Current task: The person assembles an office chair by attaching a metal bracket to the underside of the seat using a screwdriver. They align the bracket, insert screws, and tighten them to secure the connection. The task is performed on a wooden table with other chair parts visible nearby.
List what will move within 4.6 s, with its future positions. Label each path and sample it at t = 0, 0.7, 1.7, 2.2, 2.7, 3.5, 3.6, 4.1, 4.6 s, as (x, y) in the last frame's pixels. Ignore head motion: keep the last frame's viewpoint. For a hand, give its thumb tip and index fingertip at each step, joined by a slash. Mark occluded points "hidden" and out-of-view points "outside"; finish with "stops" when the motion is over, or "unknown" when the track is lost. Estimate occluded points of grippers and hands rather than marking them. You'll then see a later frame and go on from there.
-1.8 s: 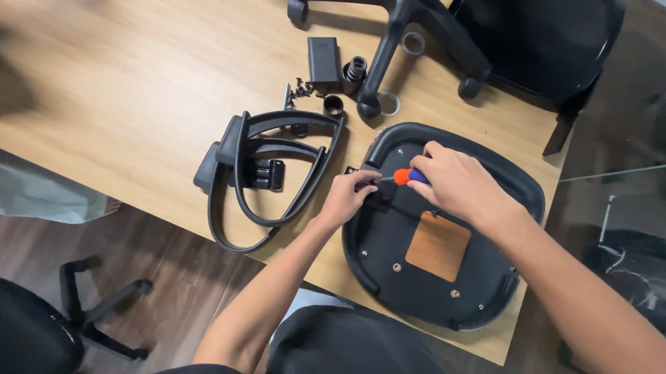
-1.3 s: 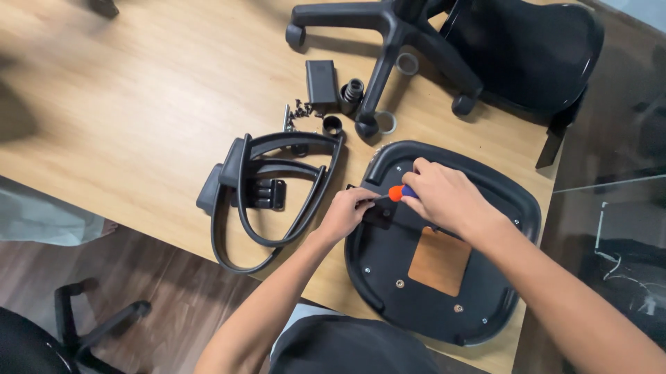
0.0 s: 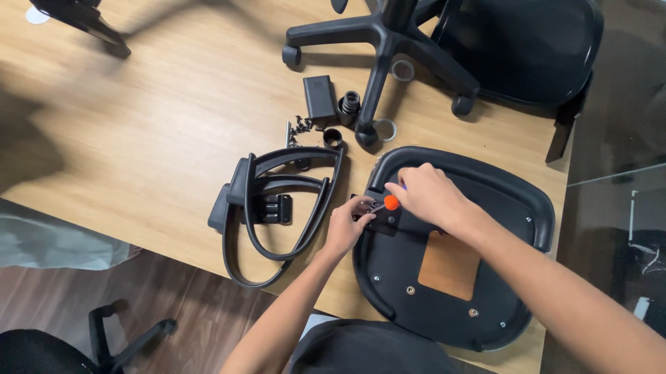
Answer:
orange and blue screwdriver: (392, 202) (389, 200) (379, 195) (389, 193) (384, 195) stops
left hand: (373, 217)/(372, 201) (377, 215)/(371, 202) (367, 206)/(371, 196) (361, 211)/(371, 194) (378, 215)/(377, 203) stops
right hand: (388, 186)/(405, 190) (382, 191)/(397, 185) (382, 197)/(380, 177) (391, 192)/(388, 173) (390, 194)/(389, 181) (389, 193)/(389, 181) (389, 191)/(388, 177) stops

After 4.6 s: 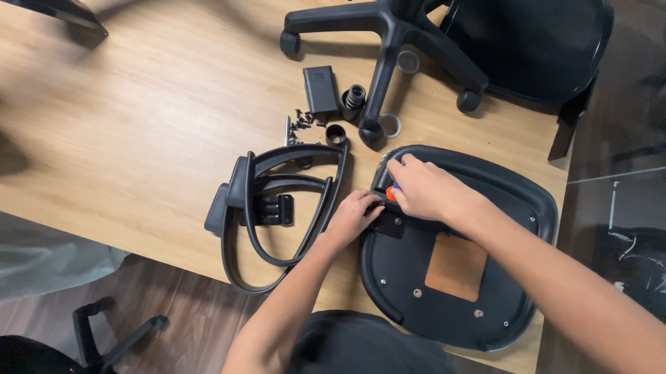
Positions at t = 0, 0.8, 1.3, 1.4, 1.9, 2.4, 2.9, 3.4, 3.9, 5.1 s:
left hand: (382, 209)/(379, 199) (379, 211)/(360, 185) (376, 211)/(372, 198) (376, 210)/(372, 197) (378, 209)/(374, 193) (381, 209)/(373, 195) (382, 208)/(379, 194) (381, 206)/(378, 195) (367, 193)/(368, 186) (376, 204)/(381, 195)
right hand: (397, 190)/(398, 174) (387, 190)/(390, 171) (398, 198)/(387, 174) (383, 195)/(384, 177) (393, 195)/(382, 173) (375, 185)/(383, 169) (375, 182)/(387, 165) (374, 182)/(382, 172) (383, 177)/(391, 159) (385, 184)/(389, 164)

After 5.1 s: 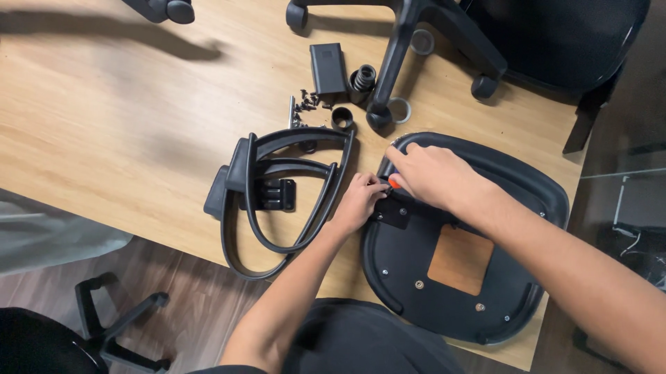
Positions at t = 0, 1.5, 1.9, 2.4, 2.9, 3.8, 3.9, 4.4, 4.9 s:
right hand: (394, 180)/(399, 158) (388, 180)/(399, 163) (389, 183)/(398, 166) (391, 179)/(399, 156) (388, 188)/(394, 171) (385, 185)/(389, 164) (384, 188)/(381, 170) (382, 180)/(386, 175) (395, 194)/(379, 178)

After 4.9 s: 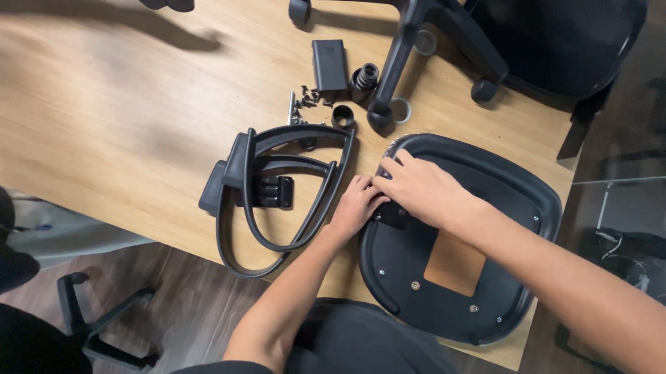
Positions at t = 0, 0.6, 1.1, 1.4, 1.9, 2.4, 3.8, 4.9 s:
orange and blue screwdriver: hidden hidden hidden hidden (389, 194) (389, 192) hidden (412, 197)
left hand: (386, 199)/(382, 189) (386, 200)/(382, 187) (385, 200)/(383, 186) (382, 196)/(383, 186) (385, 199)/(381, 183) (383, 206)/(372, 183) (386, 203)/(379, 188) (374, 190)/(373, 191)
right hand: (397, 196)/(381, 179) (399, 197)/(394, 178) (399, 203)/(389, 181) (394, 199)/(402, 187) (395, 201)/(389, 181) (398, 196)/(389, 168) (386, 192)/(394, 177) (411, 205)/(424, 192)

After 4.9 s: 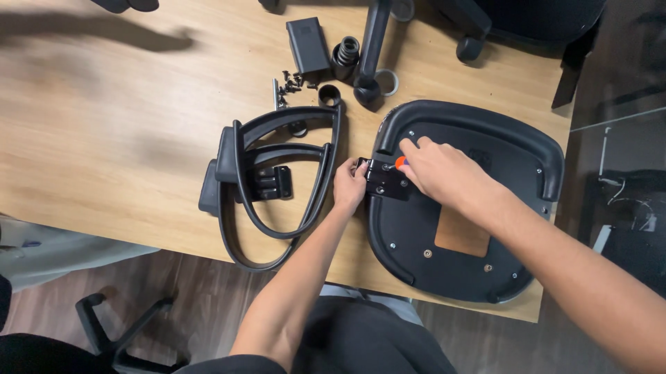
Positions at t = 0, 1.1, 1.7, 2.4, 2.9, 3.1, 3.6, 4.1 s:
orange and blue screwdriver: (402, 163) (391, 161) (391, 160) (395, 151) (392, 173) (392, 177) (393, 181) (404, 153)
left hand: (365, 164)/(364, 165) (358, 164)/(359, 166) (358, 164)/(359, 166) (379, 166)/(378, 156) (378, 190)/(378, 180) (379, 192)/(379, 181) (379, 194)/(380, 185) (384, 164)/(386, 157)
right hand: (402, 171)/(413, 155) (389, 158)/(406, 147) (386, 152)/(403, 144) (396, 155)/(409, 136) (394, 178)/(404, 157) (395, 183)/(404, 160) (395, 190)/(404, 166) (402, 157)/(421, 138)

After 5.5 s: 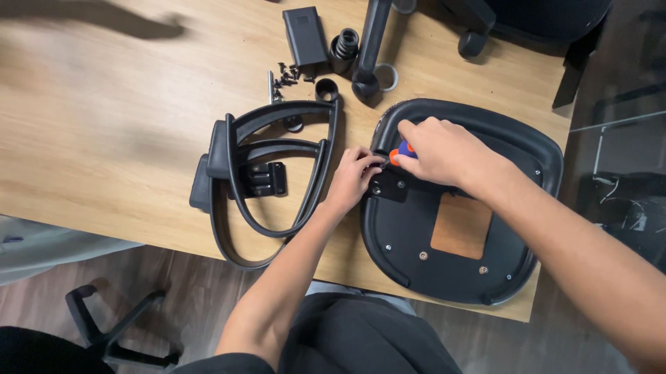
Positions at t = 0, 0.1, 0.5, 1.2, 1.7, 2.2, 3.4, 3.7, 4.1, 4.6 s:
orange and blue screwdriver: (398, 156) (396, 157) (391, 159) (384, 161) (384, 160) hidden (387, 157) (382, 159) (384, 157) (376, 155)
left hand: (378, 171)/(382, 161) (378, 171)/(382, 160) (376, 172)/(381, 162) (384, 182)/(378, 156) (381, 185)/(374, 157) (387, 201)/(371, 154) stops
right hand: (397, 163)/(413, 141) (393, 164)/(411, 142) (385, 152)/(402, 138) (376, 150)/(391, 135) (373, 141)/(388, 129) (369, 142)/(384, 140) (396, 155)/(392, 130) (376, 145)/(392, 140) (395, 161)/(379, 142) (386, 151)/(373, 130)

